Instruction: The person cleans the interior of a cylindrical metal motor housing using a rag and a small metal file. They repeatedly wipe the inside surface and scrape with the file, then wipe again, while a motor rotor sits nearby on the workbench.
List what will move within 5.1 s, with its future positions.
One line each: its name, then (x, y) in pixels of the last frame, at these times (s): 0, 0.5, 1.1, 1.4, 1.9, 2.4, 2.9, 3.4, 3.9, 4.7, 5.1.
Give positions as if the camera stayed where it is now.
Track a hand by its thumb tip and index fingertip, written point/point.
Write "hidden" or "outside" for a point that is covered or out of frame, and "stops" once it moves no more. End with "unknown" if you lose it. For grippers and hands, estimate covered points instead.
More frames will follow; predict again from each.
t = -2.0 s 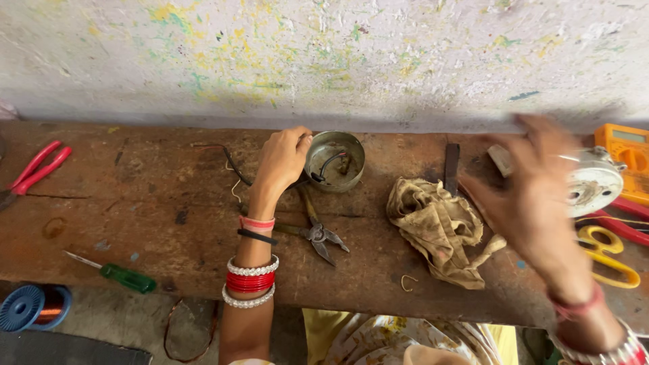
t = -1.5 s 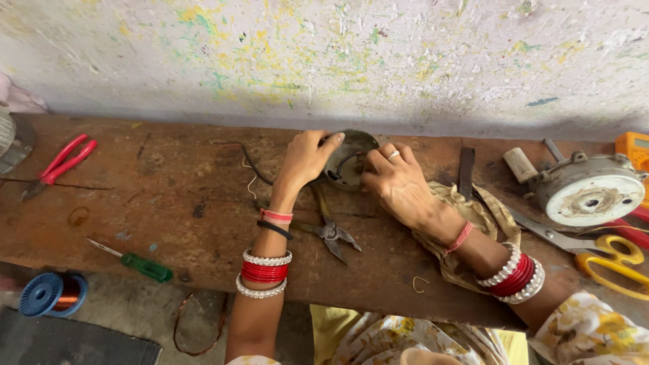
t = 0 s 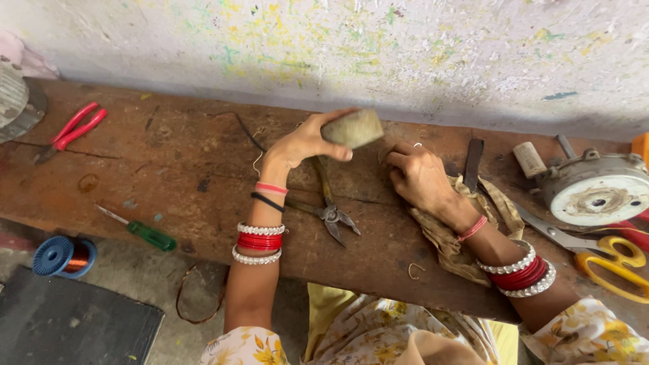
cylindrical metal motor housing: (352, 130) (351, 143) (330, 104) (317, 90) (319, 80) (369, 103) (334, 86) (315, 84) (336, 90) (363, 101) (341, 91)
black cable with terminal connector: (253, 140) (273, 126) (345, 114) (317, 106) (322, 96) (296, 116) (352, 112) (402, 41) (404, 78) (389, 104) (558, 65)
left hand: (350, 162)/(360, 112) (342, 185)/(363, 112) (323, 145)/(329, 80) (293, 104)/(305, 71) (290, 100)/(313, 69) (371, 149)/(368, 78) (333, 118)/(329, 66) (292, 94)/(302, 68) (312, 91)/(337, 81) (362, 141)/(361, 82) (313, 87)/(329, 77)
right hand: (399, 170)/(389, 164) (398, 174)/(393, 164) (398, 172)/(390, 163) (390, 171)/(386, 160) (362, 189)/(356, 154) (380, 144)/(364, 125) (385, 124)/(382, 110) (481, 37)/(466, 47) (440, 95)/(443, 88) (410, 93)/(401, 100) (549, 33)/(557, 24)

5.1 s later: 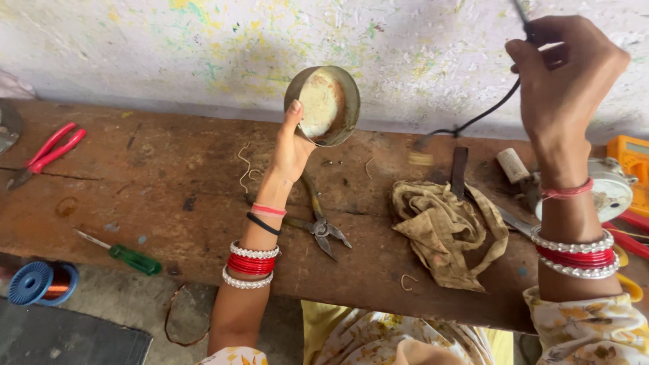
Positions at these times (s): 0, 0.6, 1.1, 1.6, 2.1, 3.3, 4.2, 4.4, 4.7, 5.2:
cylindrical metal motor housing: (322, 105) (333, 108) (303, 96) (275, 88) (192, 93) (241, 86) (242, 87) (245, 87) (248, 86) (252, 87)
black cable with terminal connector: (499, 104) (525, 142) (501, 132) stops
motor rotor with shaft in end cover: (600, 191) (600, 191) (571, 195) (576, 209) (432, 172) (295, 131) stops
left hand: (294, 103)/(311, 91) (307, 107)/(325, 93) (273, 99)/(292, 82) (247, 94)/(268, 80) (195, 98)/(188, 91) (230, 112)/(231, 94) (225, 104)/(235, 87) (227, 106)/(230, 89) (230, 103)/(228, 89) (232, 103)/(238, 85)
right hand: (517, 47)/(523, 38) (511, 127)/(520, 118) (550, 218)/(561, 157) (575, 233)/(585, 195) (463, 193)/(458, 161) (338, 149)/(323, 148) (316, 136)/(309, 128) (332, 133)/(325, 132) (328, 162)/(329, 154) (312, 128)/(313, 122)

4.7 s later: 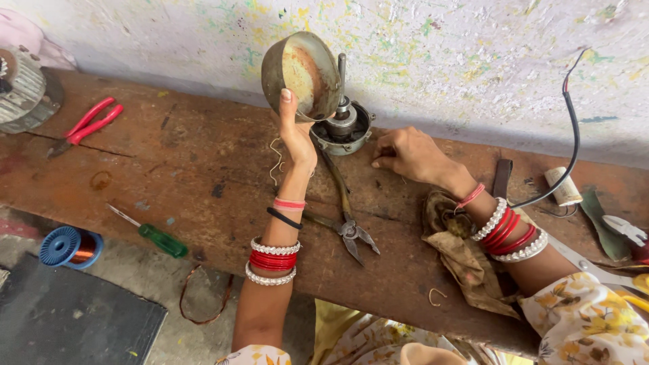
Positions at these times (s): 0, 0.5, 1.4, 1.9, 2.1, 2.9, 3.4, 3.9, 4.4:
cylindrical metal motor housing: (301, 77) (306, 79) (312, 80) (309, 77) (311, 79) (343, 92) (420, 151) (424, 158) (421, 152)
black cable with terminal connector: (576, 150) (576, 150) (576, 150) (576, 150) (576, 150) (576, 150) (576, 150) (589, 168) (560, 163)
dirty beige rag: (467, 253) (467, 253) (467, 253) (467, 253) (467, 253) (467, 253) (500, 223) (520, 223) (520, 230)
left hand: (283, 93)/(279, 77) (287, 93)/(290, 75) (293, 95)/(292, 76) (291, 93)/(289, 75) (293, 95)/(288, 76) (314, 103)/(325, 86) (385, 158)/(402, 130) (397, 156)/(410, 146) (428, 182)/(415, 121)
right hand: (373, 164)/(374, 156) (363, 128)/(364, 122) (363, 131)/(365, 124) (353, 198)/(353, 182) (358, 191)/(357, 182) (393, 147)/(394, 150) (522, 222)/(495, 180) (562, 217)/(552, 206) (572, 202)/(555, 194)

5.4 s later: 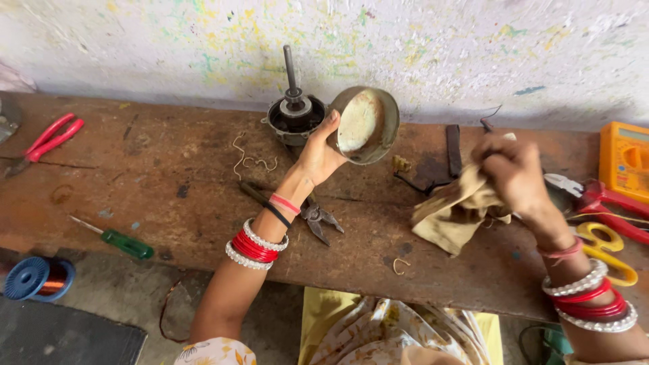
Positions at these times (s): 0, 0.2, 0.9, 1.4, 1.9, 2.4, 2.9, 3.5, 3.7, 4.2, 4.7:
cylindrical metal motor housing: (363, 125) (361, 126) (357, 127) (354, 129) (377, 127) (358, 130) (374, 137) (365, 134) (369, 133) (371, 127) (362, 123)
black cable with terminal connector: (446, 184) (446, 184) (476, 166) (420, 78) (218, 146) (213, 132) stops
dirty beige rag: (458, 206) (435, 223) (473, 217) (418, 123) (257, 161) (462, 121) (452, 145) (379, 119) (364, 118) (379, 170) (367, 144)
left hand: (333, 115)/(353, 104) (334, 116)/(355, 106) (338, 120)/(356, 111) (336, 116)/(357, 114) (334, 123)/(354, 119) (344, 121)/(357, 116) (361, 130)/(371, 125) (341, 111)/(368, 111) (346, 114)/(367, 112) (366, 139)/(372, 111) (344, 110)/(367, 114)
right hand: (489, 163)/(475, 170) (425, 211)/(433, 189) (456, 199)/(443, 176) (423, 80)/(423, 71) (263, 154)/(222, 136) (473, 87)/(478, 77) (452, 135)/(434, 132) (387, 114)/(386, 115) (367, 133)/(362, 120) (370, 142)/(364, 137) (371, 125)/(359, 124)

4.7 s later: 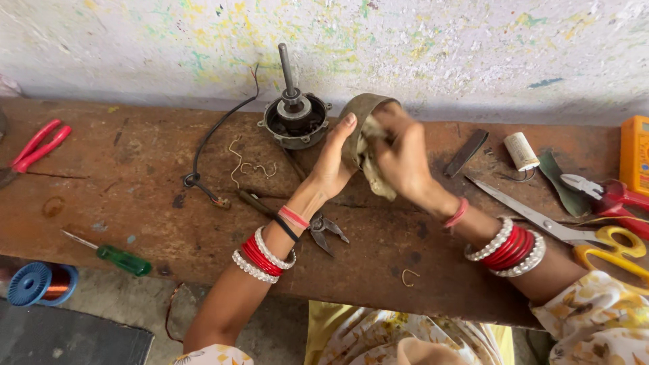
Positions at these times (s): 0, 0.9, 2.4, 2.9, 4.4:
cylindrical metal motor housing: (367, 130) (374, 135) (371, 157) (379, 157) (381, 151)
dirty beige rag: (373, 157) (384, 184) (380, 150) (445, 172) (437, 149)
left hand: (348, 118)/(372, 119) (368, 133)/(371, 110) (386, 190)/(354, 95) (378, 153)/(353, 107) (373, 141)/(380, 130)
right hand: (376, 132)/(363, 131) (384, 159)/(372, 167) (393, 158)/(366, 136) (449, 148)/(438, 153) (423, 177)/(424, 138)

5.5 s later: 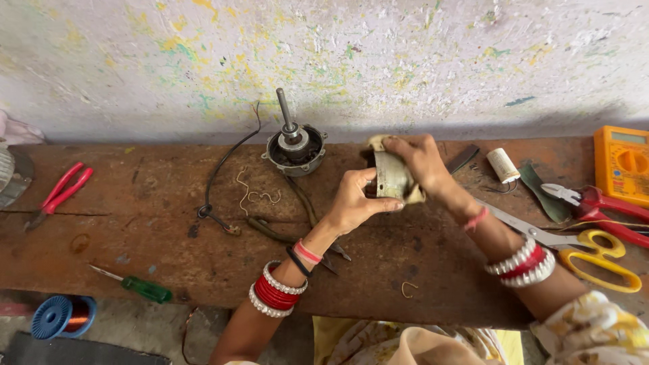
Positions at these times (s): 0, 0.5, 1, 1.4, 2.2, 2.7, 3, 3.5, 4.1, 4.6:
cylindrical metal motor housing: (391, 176) (372, 179) (402, 181) (391, 168) (390, 165) (386, 172) (391, 167) (383, 178) (369, 171) (376, 180)
dirty beige rag: (406, 167) (371, 165) (418, 170) (395, 138) (409, 164) (380, 139) (418, 171) (382, 144) (428, 180) (411, 224)
left hand: (399, 206)/(400, 184) (389, 198)/(387, 184) (404, 214)/(406, 193) (397, 190)/(394, 173) (394, 194)/(393, 180) (392, 192)/(393, 177) (392, 198)/(394, 180) (389, 203)/(390, 182) (364, 166)/(367, 156) (381, 186)/(367, 149)
right hand: (391, 142)/(383, 154) (380, 189)/(369, 172) (408, 136)/(398, 144) (398, 151)/(392, 132) (394, 124)/(389, 134) (394, 146)/(385, 136) (404, 131)/(398, 146) (399, 146)/(391, 142) (427, 146)/(418, 167) (493, 141)/(484, 136)

